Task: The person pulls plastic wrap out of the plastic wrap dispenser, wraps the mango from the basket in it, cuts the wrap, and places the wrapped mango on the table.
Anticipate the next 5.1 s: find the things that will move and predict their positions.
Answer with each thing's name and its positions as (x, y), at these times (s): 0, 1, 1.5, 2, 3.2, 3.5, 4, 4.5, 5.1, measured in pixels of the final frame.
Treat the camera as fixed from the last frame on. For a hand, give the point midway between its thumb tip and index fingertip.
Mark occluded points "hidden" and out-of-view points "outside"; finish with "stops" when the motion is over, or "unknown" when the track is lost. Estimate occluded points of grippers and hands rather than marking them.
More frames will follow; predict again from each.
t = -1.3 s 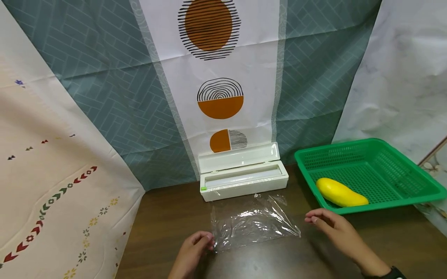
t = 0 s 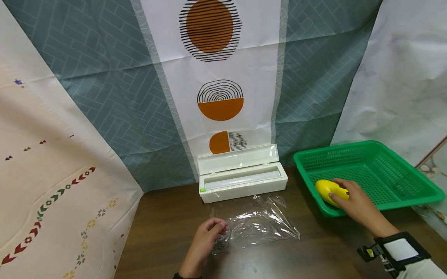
yellow mango: (336, 193) (333, 191) (333, 191) (333, 191) (330, 186) (327, 183) (321, 184) (308, 188) (286, 204)
right hand: (330, 188) (330, 190) (332, 191) (333, 191) (331, 186) (328, 184) (322, 183) (308, 187) (285, 204)

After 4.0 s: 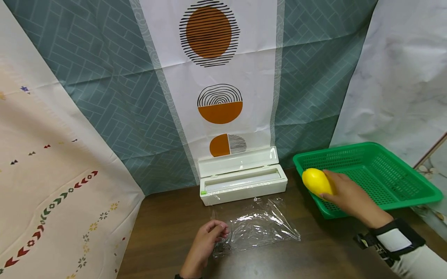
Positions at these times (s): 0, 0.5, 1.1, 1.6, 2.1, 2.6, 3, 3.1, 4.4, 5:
yellow mango: (320, 184) (307, 188) (285, 205) (270, 216) (256, 223) (252, 222) (251, 217) stops
left hand: (223, 227) (226, 228) (229, 224) (236, 220) (242, 214) (241, 215) (232, 210) (231, 210) (228, 214) (228, 216)
right hand: (321, 184) (307, 188) (285, 205) (269, 215) (255, 222) (253, 221) (262, 214) stops

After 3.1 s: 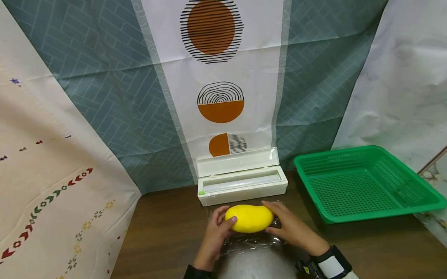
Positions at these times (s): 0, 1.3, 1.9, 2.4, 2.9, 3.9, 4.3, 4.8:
left hand: (230, 212) (227, 216) (226, 217) (221, 215) (219, 213) (220, 254) (216, 261) (214, 261)
right hand: (262, 217) (261, 214) (261, 216) (264, 213) (266, 212) (286, 239) (290, 244) (291, 242)

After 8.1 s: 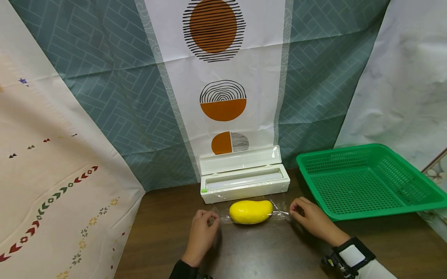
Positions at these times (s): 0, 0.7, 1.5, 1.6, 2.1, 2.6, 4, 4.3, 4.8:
left hand: (217, 221) (217, 213) (218, 211) (218, 210) (240, 207) (242, 207) (240, 203) (239, 201) (235, 201)
right hand: (289, 213) (286, 207) (283, 205) (283, 205) (283, 205) (283, 201) (249, 213) stops

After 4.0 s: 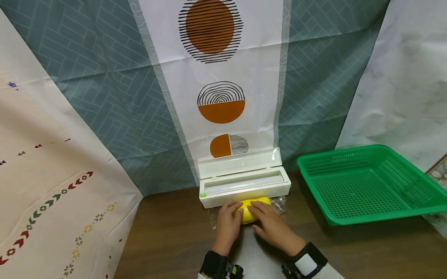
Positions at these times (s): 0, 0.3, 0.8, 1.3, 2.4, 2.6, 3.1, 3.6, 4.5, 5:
clear plastic wrap sheet: (251, 210) (249, 210) (248, 211) (248, 211) (248, 211) (247, 210) (248, 207) (250, 207) (248, 206) (248, 201)
right hand: (249, 217) (250, 214) (250, 215) (250, 213) (251, 211) (249, 214) (250, 212) (251, 211) (250, 209) (251, 207)

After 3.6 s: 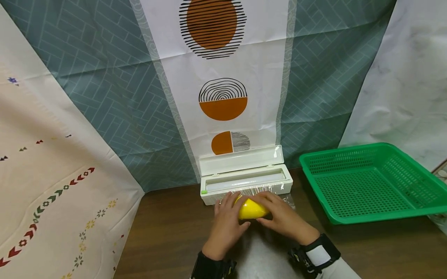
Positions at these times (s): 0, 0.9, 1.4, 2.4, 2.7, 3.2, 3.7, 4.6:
clear plastic wrap sheet: (251, 205) (250, 204) (249, 200) (248, 191) (247, 187) (248, 184) (247, 180) (247, 174)
yellow mango: (251, 208) (250, 205) (249, 200) (248, 191) (247, 187) (248, 184) (247, 180) (247, 174)
left hand: (247, 210) (240, 207) (240, 203) (238, 194) (237, 189) (238, 186) (237, 181) (237, 175)
right hand: (252, 209) (251, 207) (252, 205) (251, 196) (251, 192) (250, 189) (252, 186) (251, 180)

